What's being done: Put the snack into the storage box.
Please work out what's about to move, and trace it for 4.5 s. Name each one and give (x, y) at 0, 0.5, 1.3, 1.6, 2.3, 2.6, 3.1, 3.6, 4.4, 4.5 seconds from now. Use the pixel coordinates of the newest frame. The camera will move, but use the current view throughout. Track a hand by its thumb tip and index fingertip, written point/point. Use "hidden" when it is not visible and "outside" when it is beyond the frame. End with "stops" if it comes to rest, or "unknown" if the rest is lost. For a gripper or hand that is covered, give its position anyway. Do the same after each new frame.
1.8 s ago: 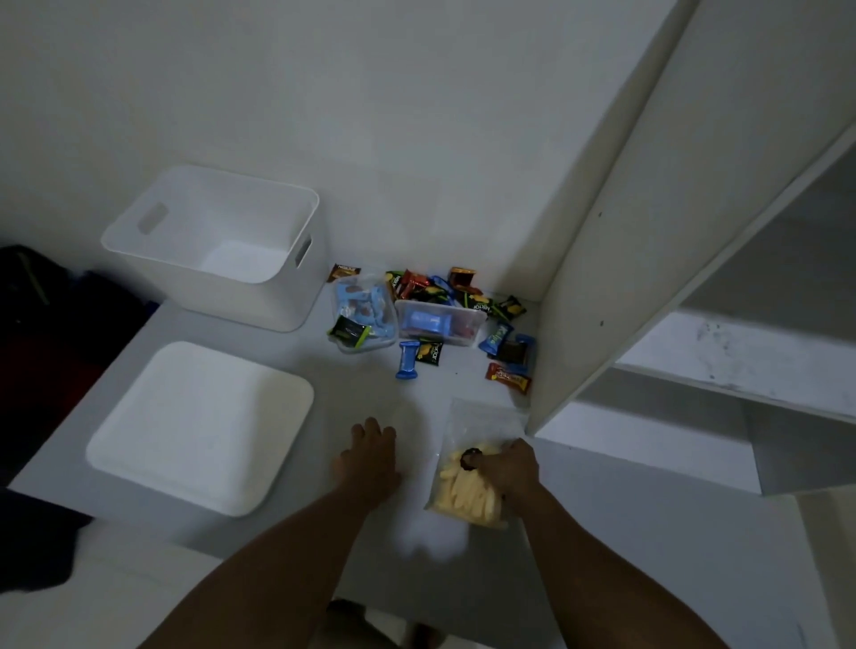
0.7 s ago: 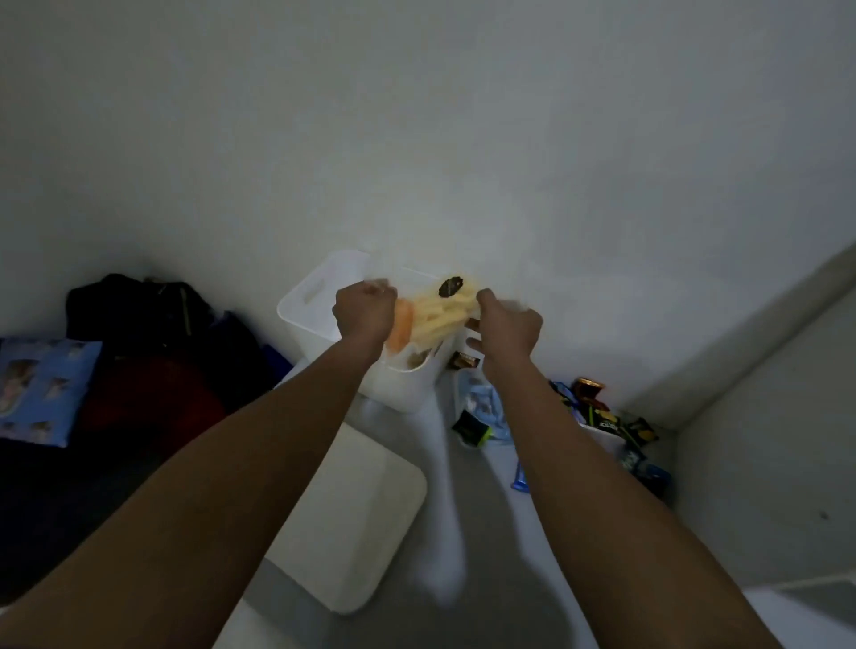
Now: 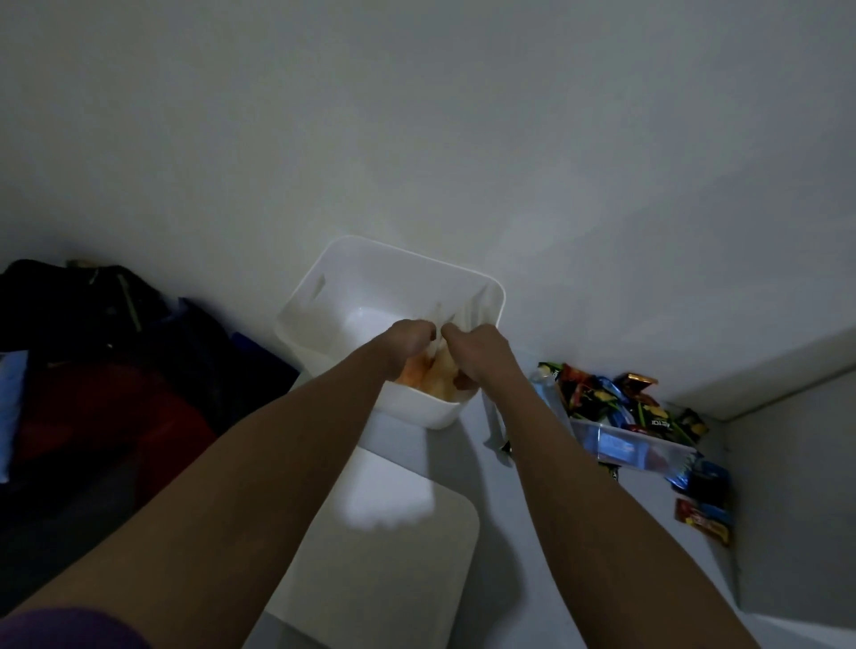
clear bag of yellow stick snacks: (445, 368) (465, 355) stops
clear bag of orange snacks: (416, 367) (442, 355) (448, 364) hidden hidden hidden hidden hidden (445, 340) (445, 340)
clear tub of light blue snacks: (542, 395) (542, 395) (542, 395) (542, 395) (537, 415) (547, 422) (568, 411) (551, 552) (511, 621) (510, 622)
clear tub of red and blue snacks: (631, 447) (631, 447) (631, 447) (631, 447) (631, 449) (632, 453) (676, 446) (671, 485) (553, 629) (552, 630)
left hand: (430, 334)/(437, 347) (460, 330)/(453, 362) (485, 334)/(465, 340) (556, 341)/(518, 330) (537, 417)/(515, 424) (543, 423)/(518, 422) (564, 414)/(547, 393) (538, 550)/(512, 542) (541, 631)/(522, 601) (538, 628)/(520, 597)
right hand: (448, 324)/(456, 348) (469, 348)/(485, 336) (524, 378)/(528, 362) (608, 390)/(607, 381) (643, 418)/(638, 447) (657, 423)/(659, 455) (678, 450)/(713, 445) (717, 498)/(701, 479) (590, 587)/(568, 600) (591, 590)/(568, 583)

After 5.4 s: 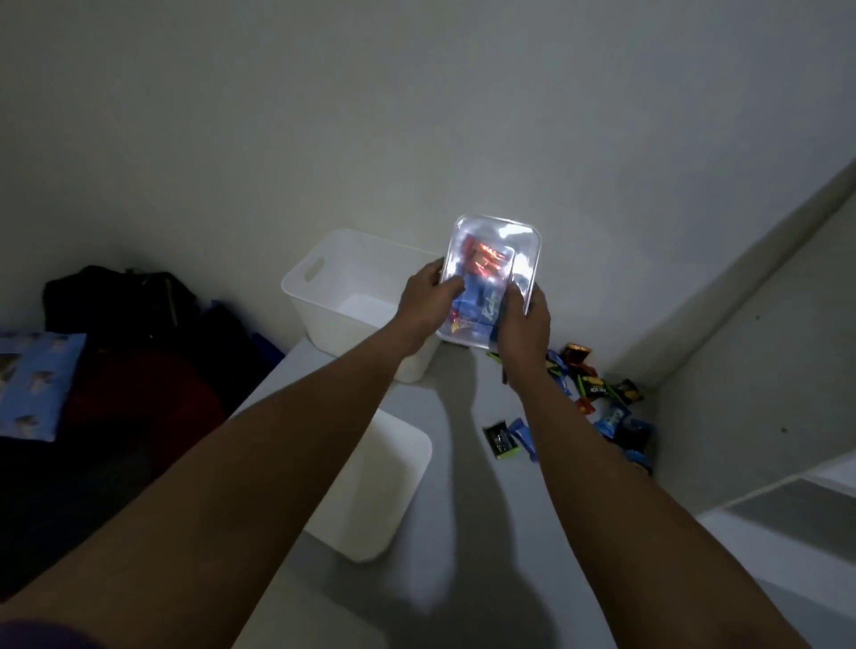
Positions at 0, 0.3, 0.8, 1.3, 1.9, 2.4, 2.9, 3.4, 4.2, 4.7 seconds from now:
clear tub of red and blue snacks: (487, 281) (414, 234) (361, 278) (352, 304) (348, 295) stops
handful of small snack packets: (511, 438) (511, 438) (511, 438) (511, 438) (511, 438) (511, 438) (511, 438) (535, 438) (523, 395) (525, 397)
handful of small snack packets: (626, 434) (626, 434) (626, 434) (626, 434) (626, 434) (626, 434) (626, 434) (615, 425) (574, 413) (572, 419)
left hand: (457, 286)/(465, 271) (384, 230)/(387, 220) (350, 275)/(351, 257) (345, 314)/(345, 287) (344, 304)/(343, 283) (383, 270)/(386, 260) (523, 327)/(521, 307) (555, 454)/(540, 413) (547, 414)/(528, 394) (531, 406)/(542, 386)
right hand: (515, 288)/(511, 279) (431, 239)/(454, 233) (375, 281)/(376, 290) (360, 311)/(360, 319) (367, 296)/(361, 307) (415, 268)/(409, 274) (564, 333)/(554, 339) (581, 428)/(612, 420) (555, 409)/(570, 400) (559, 422)/(565, 405)

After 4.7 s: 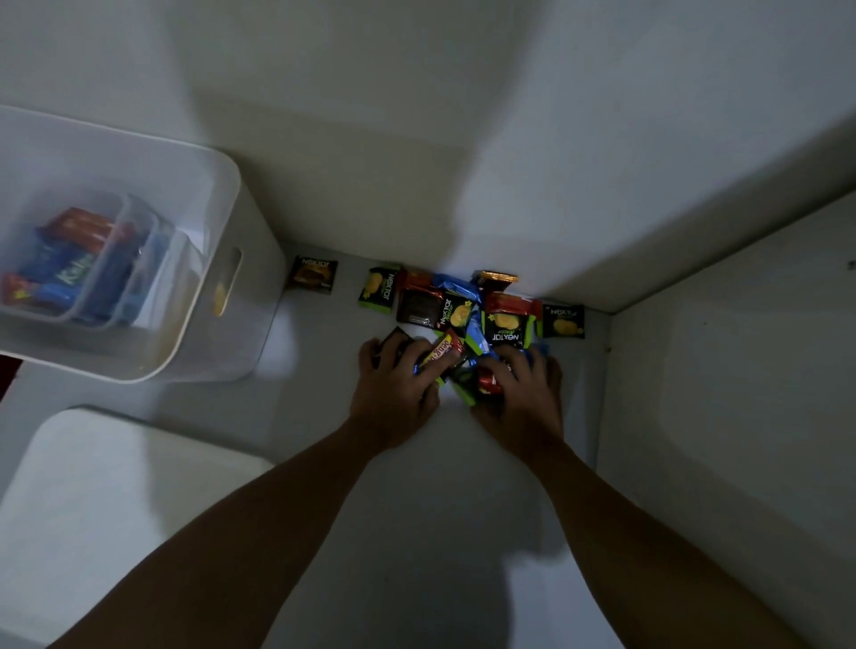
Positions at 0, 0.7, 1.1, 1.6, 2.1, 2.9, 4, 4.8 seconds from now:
handful of small snack packets: (425, 357) (433, 362) (427, 361) (419, 344) (76, 221) (48, 298) hidden hidden
handful of small snack packets: (498, 371) (495, 376) (487, 370) (505, 346) (219, 131) (77, 306) hidden hidden
handful of blue and green snack packets: (498, 302) (498, 302) (498, 302) (498, 302) (498, 302) (498, 302) (498, 309) (478, 310)
left hand: (431, 382)/(446, 347) (435, 374)/(435, 364) (422, 373)/(424, 357) (414, 367)/(416, 347) (63, 253)/(18, 217) outside (387, 294)/(339, 243) (426, 334)/(419, 299)
right hand: (474, 398)/(484, 365) (472, 393)/(488, 369) (466, 383)/(481, 364) (479, 370)/(496, 344) (179, 178)/(176, 110) (15, 76)/(101, 156) (480, 331)/(534, 295) (438, 336)/(476, 288)

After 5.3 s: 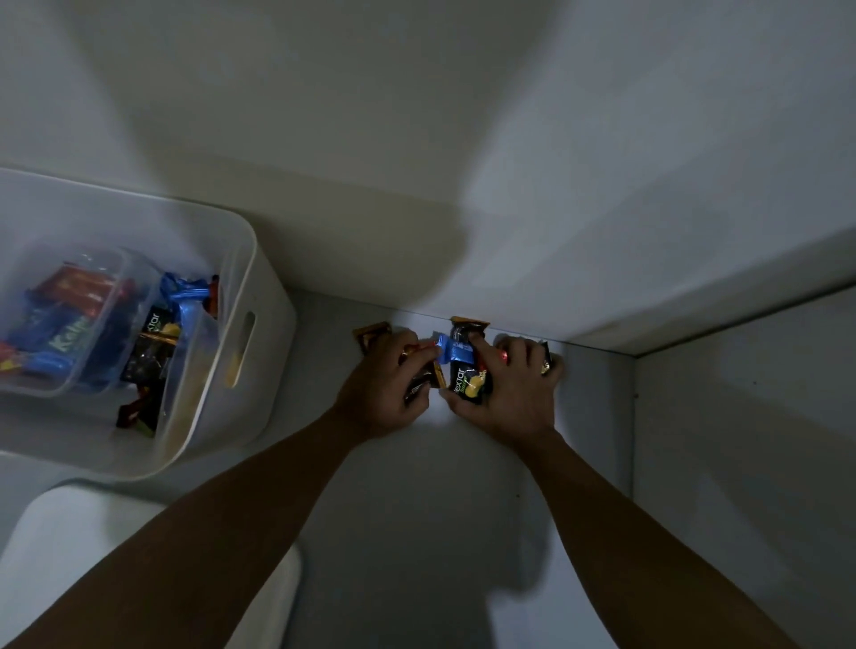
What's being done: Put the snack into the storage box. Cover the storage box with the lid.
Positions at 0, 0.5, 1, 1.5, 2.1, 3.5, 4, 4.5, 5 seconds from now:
white plastic lid: (107, 569) (107, 569) (107, 569) (107, 569) (107, 569) (149, 631) (142, 619) outside outside
handful of red and brown snack packets: (408, 364) (417, 373) (419, 357) (351, 283) (19, 281) (100, 361) (100, 361) hidden hidden
handful of blue and green snack packets: (479, 361) (477, 371) (488, 367) (478, 273) (119, 275) (133, 364) (133, 364) hidden hidden
left hand: (425, 383)/(430, 345) (439, 392)/(432, 353) (426, 375)/(427, 344) (356, 326)/(316, 272) outside (41, 627)/outside (14, 610)/outside outside outside
right hand: (447, 389)/(478, 338) (466, 379)/(472, 348) (472, 379)/(487, 354) (445, 305)/(456, 265) outside/(47, 278) (232, 634)/(293, 607) (209, 627)/(274, 593) (36, 595)/(123, 520) (81, 360)/(183, 298)

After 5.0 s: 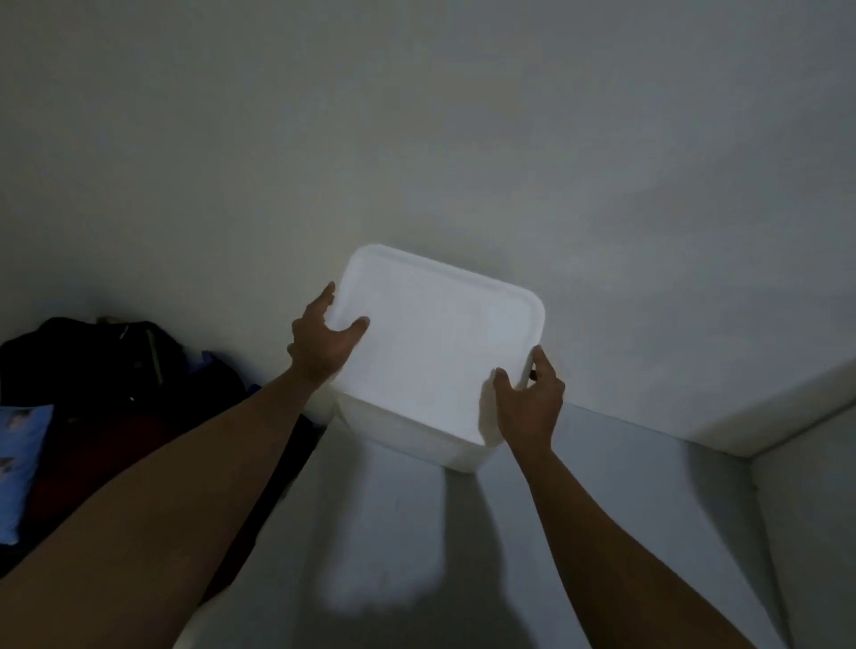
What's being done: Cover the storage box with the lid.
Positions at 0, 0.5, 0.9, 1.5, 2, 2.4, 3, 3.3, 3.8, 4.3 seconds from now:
white plastic lid: (435, 343) (428, 361) (428, 361) (428, 360) (431, 362) (431, 365) (429, 368) (423, 365) (426, 361) (427, 360)
left hand: (369, 317)/(331, 290) (372, 342)/(352, 318) (371, 342)/(353, 315) (433, 371)/(396, 331) (428, 362)/(400, 325) (429, 338)/(398, 288) (426, 341)/(416, 297) (425, 378)/(410, 329) (421, 372)/(409, 333) (431, 390)/(409, 332)
right hand: (496, 371)/(535, 352) (506, 370)/(529, 357) (492, 369)/(526, 355) (491, 372)/(523, 357) (478, 355)/(515, 334) (478, 354)/(504, 329) (461, 341)/(479, 315) (468, 338)/(483, 315) (441, 376)/(463, 355) (458, 379)/(494, 351)

